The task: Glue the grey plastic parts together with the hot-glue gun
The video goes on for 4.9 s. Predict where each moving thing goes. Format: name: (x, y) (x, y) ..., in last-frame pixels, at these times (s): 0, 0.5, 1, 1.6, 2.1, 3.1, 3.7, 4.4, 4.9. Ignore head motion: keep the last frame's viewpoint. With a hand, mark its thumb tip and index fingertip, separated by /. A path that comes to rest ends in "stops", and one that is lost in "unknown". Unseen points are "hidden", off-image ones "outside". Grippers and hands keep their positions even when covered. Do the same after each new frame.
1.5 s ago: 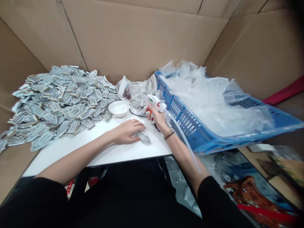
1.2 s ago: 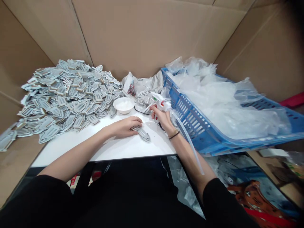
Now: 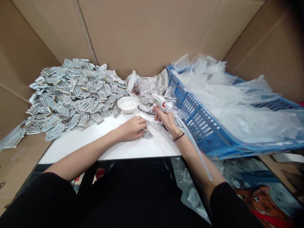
grey pointed plastic part: (146, 134) (143, 130) (136, 128) stops
left hand: (144, 132)/(147, 131) (137, 128)/(148, 128) (129, 108)/(133, 106) (126, 107)/(129, 105) (130, 102)/(130, 102) (133, 119)/(133, 118) (133, 119)/(135, 121) (132, 114)/(130, 111) (126, 108)/(128, 107)
right hand: (154, 107)/(153, 113) (154, 107)/(154, 115) (155, 108)/(154, 114) (154, 107)/(153, 114) (154, 108)/(153, 115) (154, 109)/(156, 120) stops

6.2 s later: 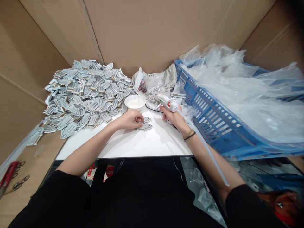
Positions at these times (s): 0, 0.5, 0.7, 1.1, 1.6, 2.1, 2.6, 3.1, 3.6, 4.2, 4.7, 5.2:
white hot-glue gun: (168, 103) (168, 103) (168, 103) (169, 103) (160, 113) (160, 114) (159, 114) (159, 114) (159, 113) (163, 110) (166, 108) (160, 114)
grey pointed plastic part: (145, 127) (145, 127) (145, 126) (139, 107) (138, 107) (138, 107) (139, 107) (139, 107) (138, 108) (142, 110) (143, 113) (140, 112)
left hand: (144, 126)/(143, 123) (144, 131)/(144, 124) (145, 130)/(146, 125) (145, 107)/(143, 107) (143, 106)/(139, 110) (143, 106)/(139, 110) (144, 108)/(141, 110) (144, 108)/(141, 110) (143, 107)/(140, 110) (147, 110)/(144, 113) (144, 110)/(140, 113) (142, 108)/(138, 110)
right hand: (160, 107)/(163, 117) (161, 107)/(164, 116) (160, 107)/(163, 116) (161, 107)/(162, 114) (153, 117)/(157, 123) (153, 118)/(161, 123) (154, 118)/(161, 122) (154, 119)/(161, 122) (154, 118)/(162, 121) (155, 114)/(162, 119) (157, 113)/(160, 118) (154, 119)/(162, 122)

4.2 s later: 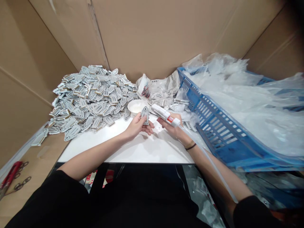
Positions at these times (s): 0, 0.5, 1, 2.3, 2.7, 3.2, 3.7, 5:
grey pointed plastic part: (145, 115) (145, 118) (143, 117) (144, 116) (144, 117) (105, 97) hidden hidden
grey pointed plastic part: (148, 125) (148, 125) (148, 125) (148, 125) (148, 125) (148, 125) (148, 125) (138, 112)
left hand: (150, 115)/(146, 118) (147, 115)/(143, 117) (145, 112)/(141, 114) (144, 112)/(141, 114) (146, 115)/(144, 116) (110, 97)/(105, 98) (93, 92)/(91, 94) (144, 111)/(140, 115)

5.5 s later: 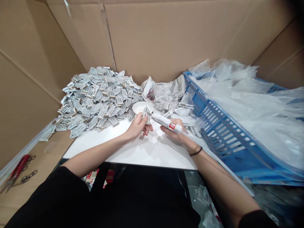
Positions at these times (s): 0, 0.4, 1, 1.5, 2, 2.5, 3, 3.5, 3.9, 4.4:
white hot-glue gun: (167, 123) (167, 123) (167, 123) (169, 121) (173, 119) (173, 119) (168, 123) stops
grey pointed plastic part: (146, 115) (147, 115) (147, 115) (146, 116) (148, 117) (148, 122) (147, 120) stops
right hand: (161, 127)/(169, 131) (161, 127)/(169, 131) (161, 126)/(169, 131) (162, 125)/(168, 130) (164, 122)/(169, 128) (163, 122)/(169, 128) (161, 127)/(169, 132) stops

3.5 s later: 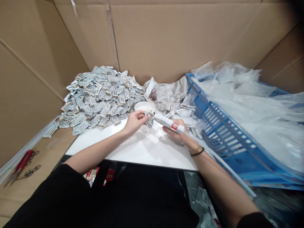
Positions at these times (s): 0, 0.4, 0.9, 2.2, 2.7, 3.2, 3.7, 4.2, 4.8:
white hot-glue gun: (169, 124) (169, 124) (169, 123) (173, 119) (183, 112) (191, 110) (189, 110) (184, 112) (182, 112)
grey pointed plastic part: (149, 119) (149, 119) (149, 118) (117, 102) hidden hidden hidden hidden hidden
small clear plastic bag: hidden hidden hidden hidden hidden (172, 116) (169, 118) (162, 127) (163, 126)
left hand: (152, 117)/(149, 116) (152, 118)/(149, 116) (151, 116)/(148, 115) (118, 104)/(116, 102) (113, 97)/(117, 94) (167, 117)/(167, 115) (162, 115)/(163, 115) (151, 127)/(152, 126) (155, 128)/(159, 125)
right hand: (164, 128)/(172, 131) (164, 128)/(173, 132) (163, 127)/(171, 132) (165, 123)/(171, 129) (173, 115)/(172, 120) (180, 111)/(178, 117) (179, 112)/(177, 117) (175, 114)/(174, 119) (172, 115)/(172, 120)

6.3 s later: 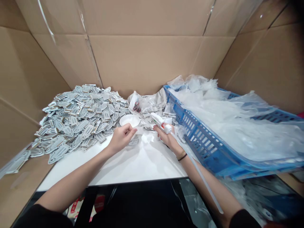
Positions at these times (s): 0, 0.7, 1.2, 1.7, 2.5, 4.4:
small clear plastic bag: (139, 137) (139, 130) (202, 140) (298, 95) hidden hidden
left hand: (136, 129)/(131, 136) (138, 113)/(134, 117) (201, 124)/(194, 123) (213, 91)/(216, 84) (133, 141)/(136, 141) (129, 123)/(130, 125)

